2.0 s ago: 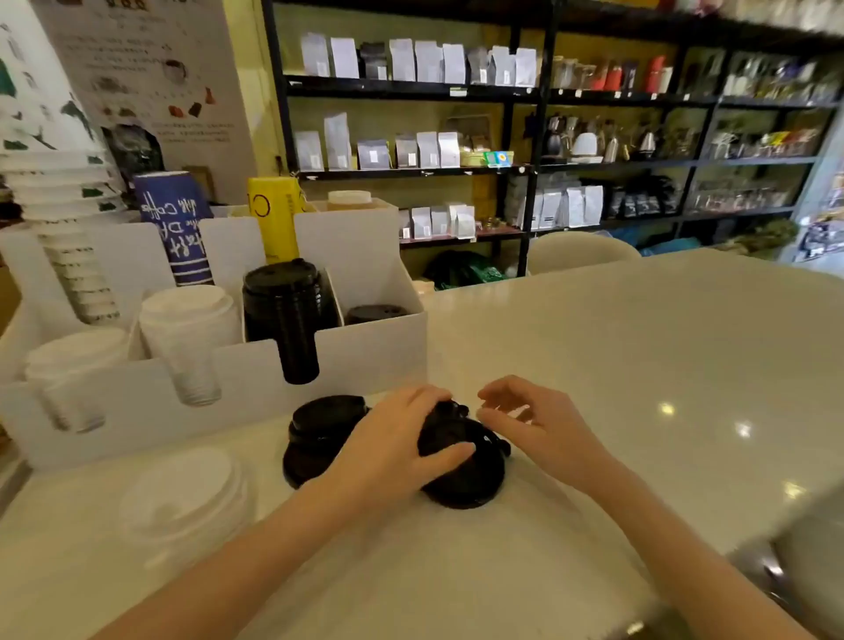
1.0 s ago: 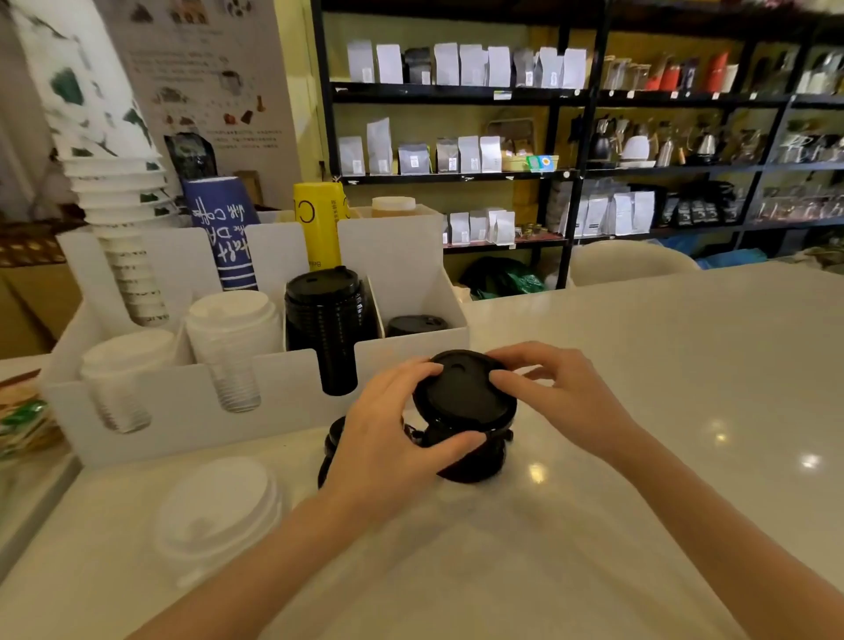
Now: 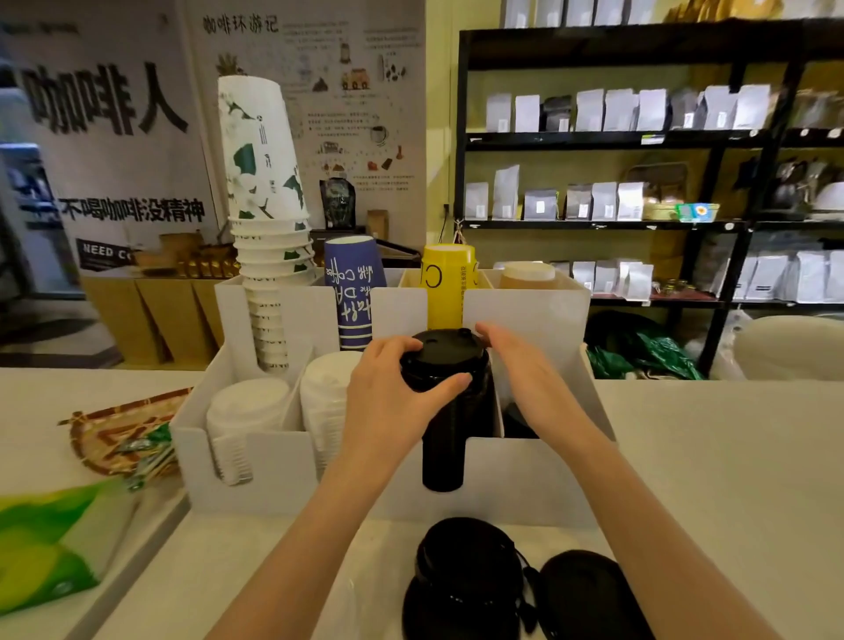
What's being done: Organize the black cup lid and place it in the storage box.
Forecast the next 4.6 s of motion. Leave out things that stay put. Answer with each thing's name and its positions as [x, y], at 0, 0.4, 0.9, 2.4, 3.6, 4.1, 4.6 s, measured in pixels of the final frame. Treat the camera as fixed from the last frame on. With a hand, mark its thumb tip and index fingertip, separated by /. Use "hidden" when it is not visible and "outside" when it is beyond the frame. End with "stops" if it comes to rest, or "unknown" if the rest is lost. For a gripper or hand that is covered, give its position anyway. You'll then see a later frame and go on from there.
black cup lid: [444, 354] [444, 361] [442, 365] [428, 379] hidden hidden hidden
black cup lid: [468, 558] [468, 558] [468, 558] [464, 483] [446, 358] [449, 358] [444, 364]
left hand: [467, 373]/[425, 336] [464, 382]/[427, 344] [461, 389]/[430, 338] [509, 531]/[457, 422] [472, 375]/[427, 332] [472, 384]/[429, 340] [505, 393]/[492, 358]
right hand: [486, 327]/[464, 335] [488, 334]/[465, 328] [512, 339]/[494, 326] [550, 422]/[500, 432] [488, 324]/[465, 311] [495, 330]/[471, 318] [607, 438]/[579, 416]

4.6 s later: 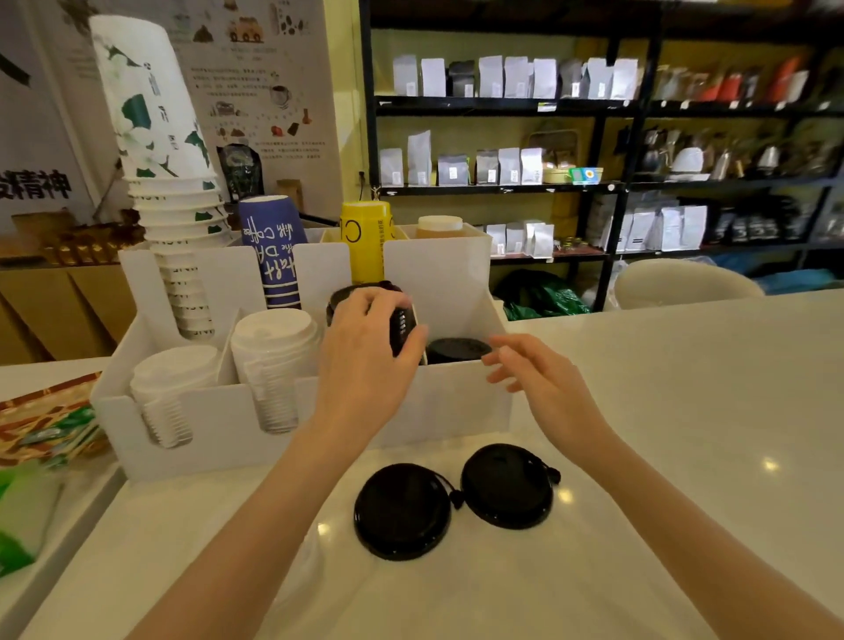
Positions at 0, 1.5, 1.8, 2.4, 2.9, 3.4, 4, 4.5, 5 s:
black cup lid: [508, 486] [510, 392] [455, 322] [369, 284] [366, 293] stops
black cup lid: [402, 511] [402, 511] [402, 511] [402, 511] [402, 511] [402, 511] [402, 511] [414, 507] [429, 472]
left hand: [422, 318]/[409, 292] [513, 409]/[488, 348] [460, 339]/[428, 292] [373, 294]/[342, 262] [366, 298]/[339, 273] [373, 311]/[347, 274] [437, 512]/[396, 408] [431, 545]/[412, 466] [457, 512]/[409, 418]
right hand: [503, 345]/[483, 334] [555, 384]/[549, 347] [498, 304]/[493, 269] [392, 282]/[394, 240] [390, 294]/[394, 259] [403, 297]/[410, 261] [438, 407]/[424, 390] [436, 452]/[422, 458] [462, 412]/[439, 421]

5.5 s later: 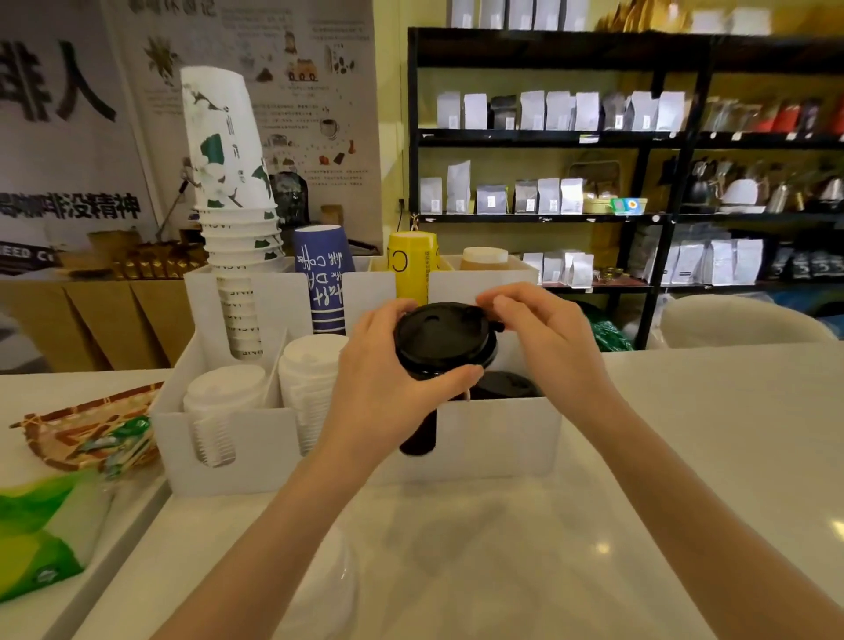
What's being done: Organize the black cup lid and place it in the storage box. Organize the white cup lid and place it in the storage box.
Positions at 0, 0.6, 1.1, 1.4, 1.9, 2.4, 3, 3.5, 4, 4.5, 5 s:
black cup lid: [444, 338] [411, 315] [412, 324] stops
stack of white cup lids: [316, 587] [316, 587] [316, 587] [316, 587] [316, 587] [316, 587] [282, 590] [257, 567] [213, 387] [211, 351] [218, 367]
left hand: [480, 369]/[427, 294] [436, 325]/[394, 284] [435, 338]/[392, 293] [434, 339]/[391, 298] [391, 356]/[363, 316] [329, 610]/[284, 475] outside/[256, 518] outside/[235, 511] [232, 434]/[179, 346] [217, 385]/[183, 327] [221, 392]/[202, 348]
right hand: [501, 296]/[472, 292] [451, 296]/[423, 300] [457, 299]/[426, 307] [458, 303]/[431, 304] [431, 327]/[428, 293] [337, 516]/[345, 454] [313, 575]/[306, 541] [303, 548]/[282, 524] [252, 358]/[245, 335] [226, 337]/[229, 314] [232, 358]/[240, 339]

